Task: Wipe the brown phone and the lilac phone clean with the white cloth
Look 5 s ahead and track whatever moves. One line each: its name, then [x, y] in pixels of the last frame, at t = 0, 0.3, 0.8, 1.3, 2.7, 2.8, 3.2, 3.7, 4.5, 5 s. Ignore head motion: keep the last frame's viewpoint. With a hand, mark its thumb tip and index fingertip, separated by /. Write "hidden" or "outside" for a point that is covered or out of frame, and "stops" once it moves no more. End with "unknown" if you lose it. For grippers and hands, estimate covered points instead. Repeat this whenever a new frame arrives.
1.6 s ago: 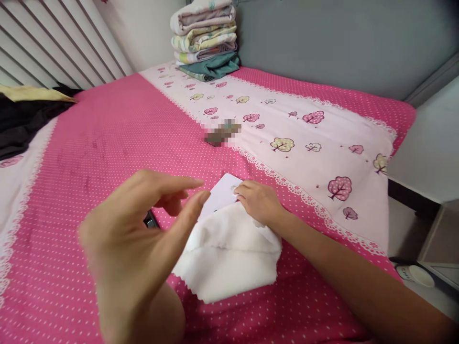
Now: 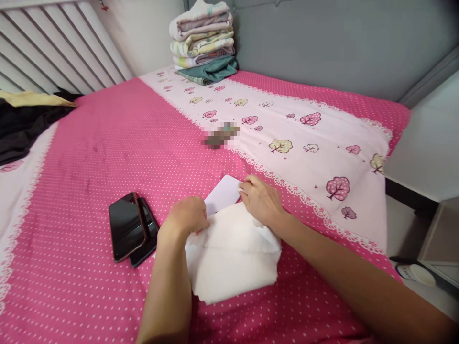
right hand: [240, 191]/[239, 189] [239, 195]/[237, 194] [228, 213]/[225, 215] [237, 194]/[234, 197] [243, 187]/[240, 193] [244, 186]/[243, 192] [243, 189]/[242, 194] [235, 200]/[234, 204] [239, 191]/[237, 194] [240, 190]/[237, 192]

